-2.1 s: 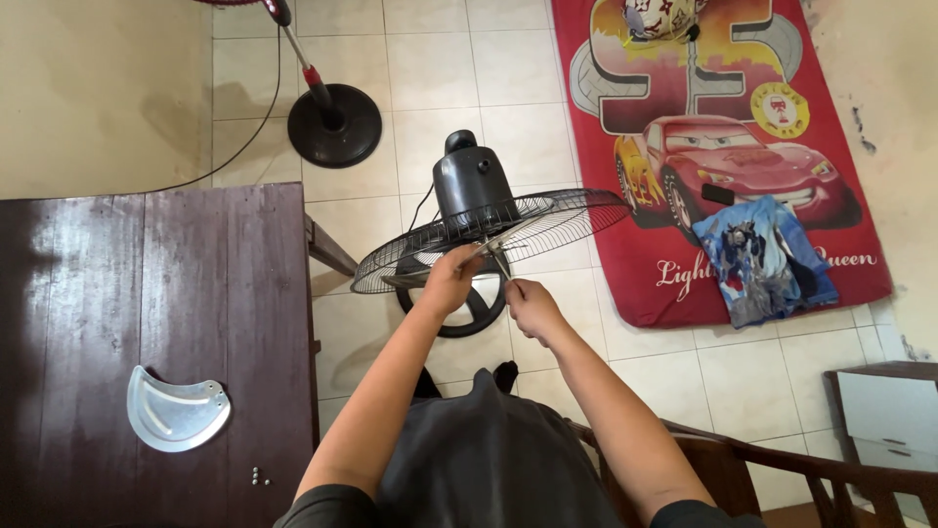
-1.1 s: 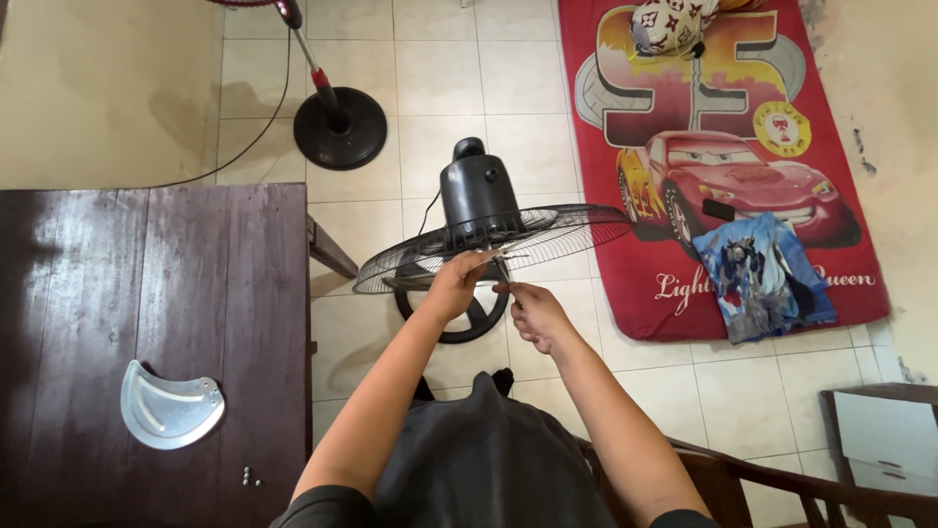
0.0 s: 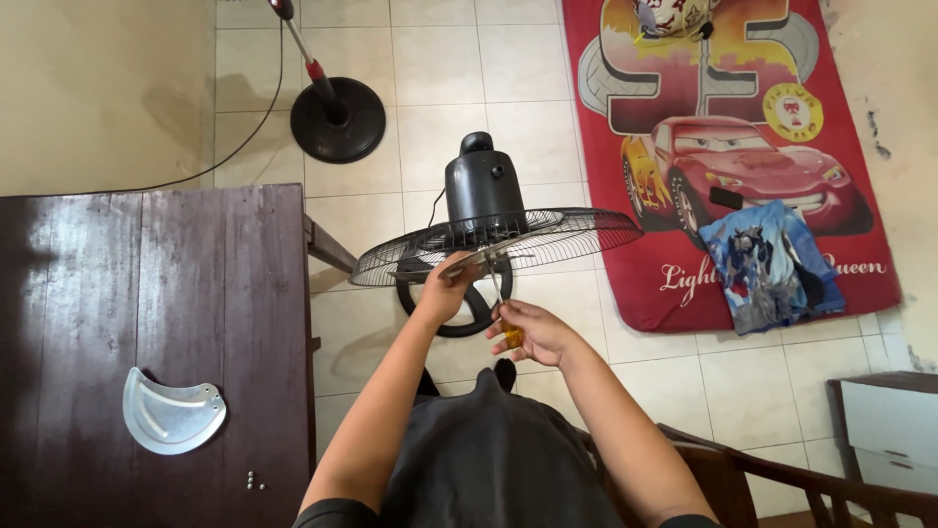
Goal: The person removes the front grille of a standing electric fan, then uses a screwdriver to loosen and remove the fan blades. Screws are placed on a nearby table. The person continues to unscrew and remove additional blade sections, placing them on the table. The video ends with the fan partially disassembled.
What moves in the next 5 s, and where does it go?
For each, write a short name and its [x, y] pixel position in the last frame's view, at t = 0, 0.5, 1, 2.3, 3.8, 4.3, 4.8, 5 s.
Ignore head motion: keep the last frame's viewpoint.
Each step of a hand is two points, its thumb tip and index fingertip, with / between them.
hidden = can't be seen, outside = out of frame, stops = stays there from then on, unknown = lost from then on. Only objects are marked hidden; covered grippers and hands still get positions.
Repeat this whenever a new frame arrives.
right hand: [502, 303]/[493, 316] [497, 309]/[485, 320] [494, 312]/[476, 327] [492, 314]/[474, 327] [496, 300]/[488, 318] [495, 310]/[495, 315] [496, 307]/[486, 315] [492, 309]/[497, 314]

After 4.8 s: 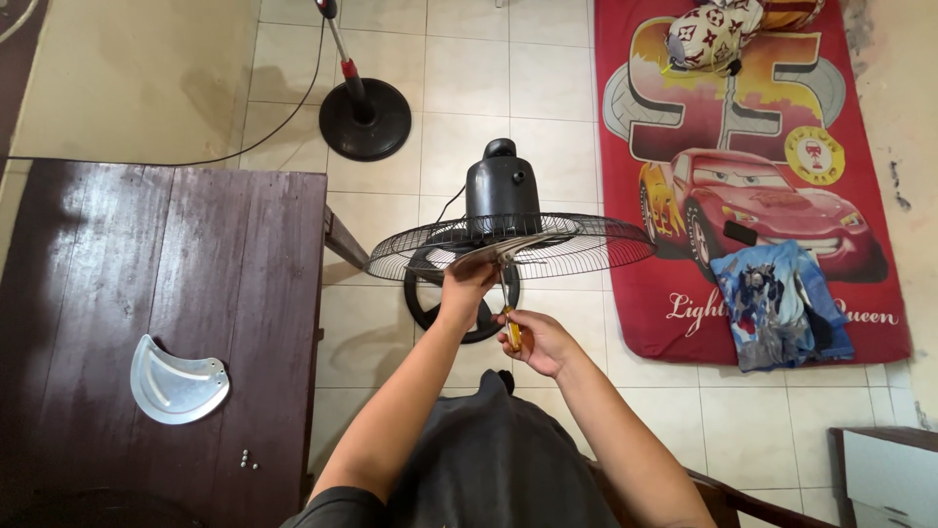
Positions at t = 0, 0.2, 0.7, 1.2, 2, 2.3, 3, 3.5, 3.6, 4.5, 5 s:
yellow-handled screwdriver: [510, 315] [511, 311] [511, 309] [527, 290] [487, 339] [425, 401] [232, 525] outside [186, 525] [136, 519] [141, 513]
metal fan blade assembly: [501, 248] [501, 248] [502, 248] [500, 259] [485, 267] stops
left hand: [490, 267]/[494, 258] [493, 266]/[494, 256] [496, 266]/[492, 254] [490, 278]/[484, 265] [455, 353]/[432, 329] [407, 405]/[379, 387] [260, 504]/[233, 494] [244, 493]/[230, 488] [239, 493]/[227, 487] [235, 516]/[193, 512] [235, 515]/[192, 512]
right hand: [510, 308]/[500, 315] [506, 309]/[510, 314] [500, 316]/[519, 320] [515, 298]/[518, 275] [467, 342]/[459, 331] [411, 414]/[403, 409] outside outside outside outside/[126, 526] outside/[129, 519]

